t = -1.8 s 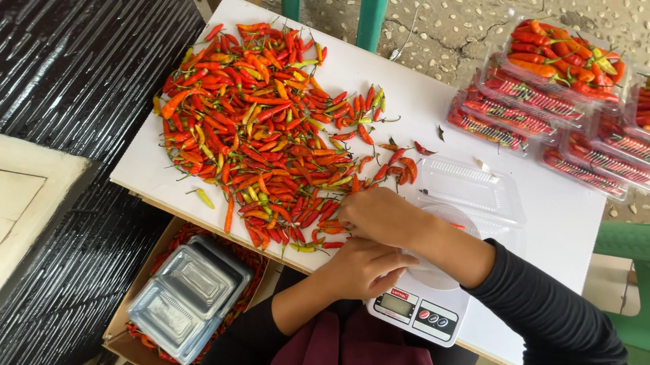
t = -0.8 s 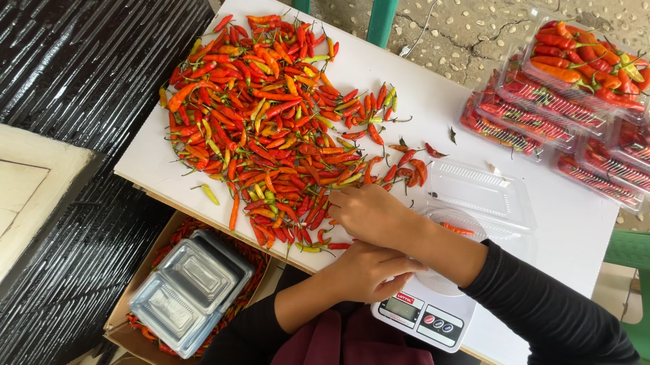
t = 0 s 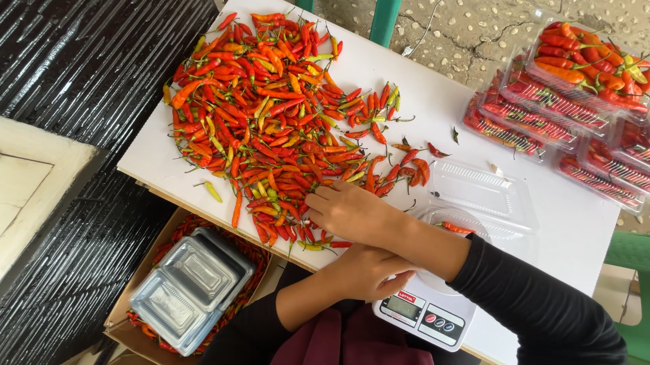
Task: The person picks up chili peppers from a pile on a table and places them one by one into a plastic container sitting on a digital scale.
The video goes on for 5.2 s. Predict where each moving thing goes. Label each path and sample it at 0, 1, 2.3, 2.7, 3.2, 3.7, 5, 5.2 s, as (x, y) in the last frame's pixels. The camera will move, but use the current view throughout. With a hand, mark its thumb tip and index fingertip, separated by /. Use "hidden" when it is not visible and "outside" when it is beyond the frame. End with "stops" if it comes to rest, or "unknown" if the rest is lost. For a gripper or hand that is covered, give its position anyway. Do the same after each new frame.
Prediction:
small bunch of red chili peppers: hidden (359, 190) (456, 258) (455, 257) (455, 252) (457, 258) hidden hidden
left hand: (409, 269)/(417, 265) (412, 268)/(425, 267) (423, 268)/(435, 268) (422, 269)/(434, 269) (425, 270)/(439, 268) (425, 268)/(440, 256) (413, 268)/(418, 256) (417, 266)/(420, 255)
right hand: (318, 207)/(324, 214) (355, 202)/(349, 193) (458, 269)/(461, 265) (468, 264)/(467, 261) (466, 252)/(466, 248) (463, 265)/(458, 255) (344, 199)/(348, 210) (340, 193)/(343, 203)

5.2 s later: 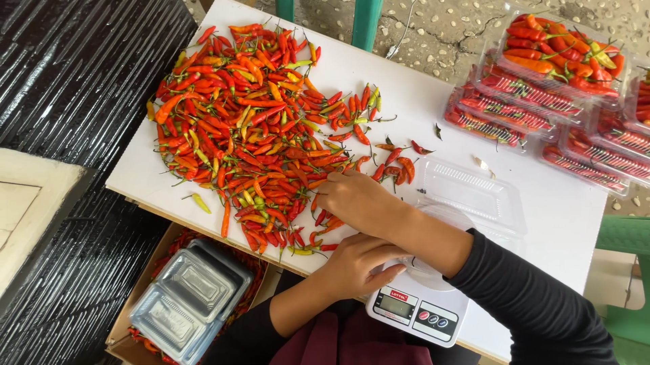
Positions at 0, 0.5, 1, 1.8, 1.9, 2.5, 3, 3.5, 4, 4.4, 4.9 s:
left hand: (405, 265)/(408, 254) (398, 265)/(404, 254) (403, 266)/(409, 253) (403, 268)/(411, 254) (402, 266)/(412, 253) (404, 267)/(412, 254) (401, 267)/(407, 255) (398, 267)/(404, 256) (398, 268)/(399, 257) stops
right hand: (327, 197)/(331, 206) (315, 206)/(319, 215) (317, 206)/(314, 200) (311, 202)/(302, 204) (312, 199)/(300, 199) (323, 208)/(320, 208) (299, 211)/(306, 206) (313, 213)/(312, 207) (291, 201)/(295, 190) (299, 212)/(289, 192) (290, 202)/(289, 198)

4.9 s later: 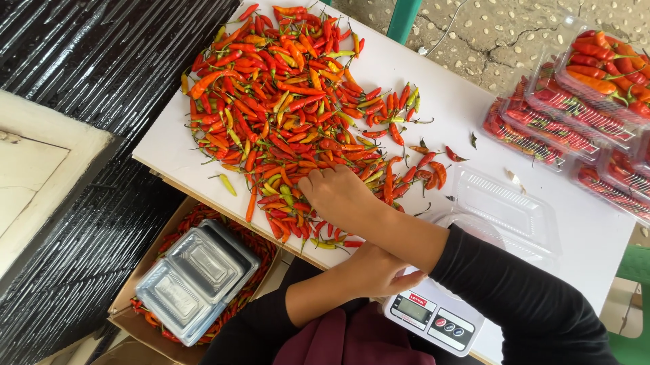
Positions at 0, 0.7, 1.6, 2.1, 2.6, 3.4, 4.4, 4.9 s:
handful of red and orange chili peppers: hidden (364, 188) (517, 264) (494, 281) (488, 281) (490, 254) (529, 257) (506, 246)
left hand: (425, 272)/(420, 262) (432, 271)/(441, 260) (452, 279)/(460, 268) (456, 279)/(464, 269) stops
right hand: (316, 193)/(316, 189) (356, 197)/(366, 193) (503, 277)/(494, 266) (491, 288)/(477, 269) (486, 286)/(473, 274) (485, 253)/(475, 240) (533, 253)/(509, 242) (491, 244)/(491, 238)

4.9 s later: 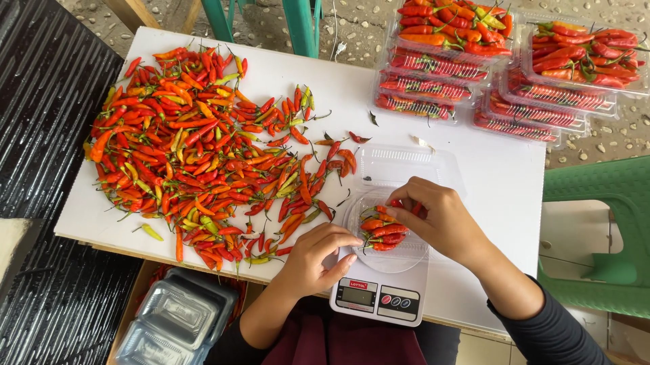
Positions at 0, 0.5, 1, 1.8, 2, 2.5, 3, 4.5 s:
handful of red and orange chili peppers: (408, 208) (384, 213) (401, 200) (389, 215) (382, 218) (384, 218) (376, 220) (364, 226)
right hand: (391, 210)/(391, 205) (382, 213)/(378, 207) (394, 208)/(389, 194) (380, 220)/(376, 210) (393, 206)/(402, 199) (403, 213)/(391, 209) (380, 243)/(386, 237) (372, 250)/(363, 239)

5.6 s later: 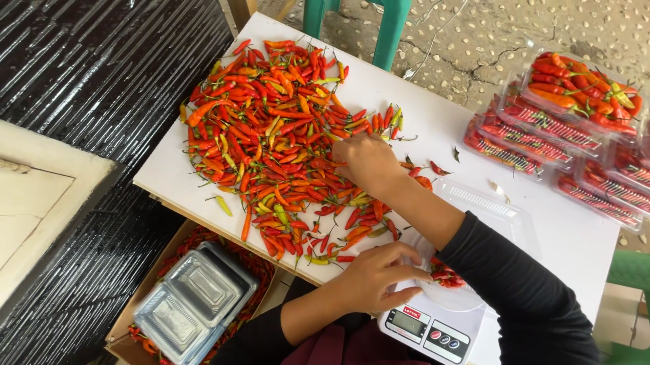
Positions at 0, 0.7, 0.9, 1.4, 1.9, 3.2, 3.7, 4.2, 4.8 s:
handful of red, orange and green chili peppers: hidden (364, 145) (365, 129) hidden hidden hidden hidden hidden (337, 108)
right hand: (342, 169)/(343, 159) (357, 155)/(356, 147) (357, 136)/(363, 133) (350, 147)/(351, 146) (362, 142)/(353, 145) (334, 138)/(333, 111) (336, 144)/(335, 119) (339, 147)/(328, 117) (333, 118)/(332, 114)

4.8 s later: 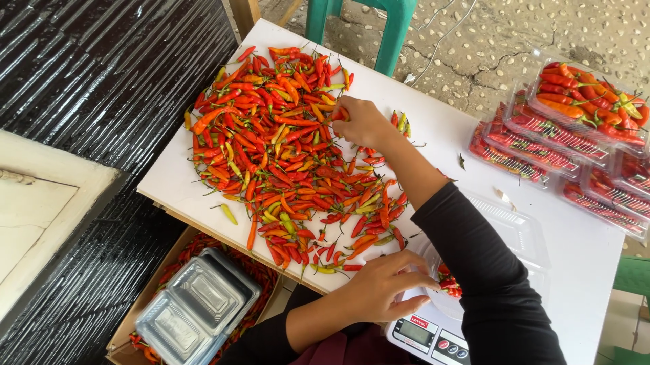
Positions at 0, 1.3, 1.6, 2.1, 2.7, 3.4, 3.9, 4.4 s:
handful of red, orange and green chili peppers: (342, 115) (356, 122) (377, 135) (489, 227) (541, 290) (574, 282) (582, 288) (573, 285)
yellow-orange chili pepper: hidden hidden hidden (464, 210) (512, 277) (524, 271) hidden hidden
left hand: (428, 297)/(435, 286) (427, 297)/(435, 286) (428, 297)/(437, 284) (437, 301)/(443, 286) (457, 293)/(470, 286) (518, 277)/(542, 266) (505, 283)/(514, 285) (505, 277)/(506, 281)
right hand: (339, 125)/(337, 121) (354, 123)/(348, 129) (370, 142)/(364, 151) (486, 224)/(478, 225) (543, 289)/(525, 289) (578, 285)/(570, 290) (588, 290)/(573, 295) (581, 288)/(561, 294)

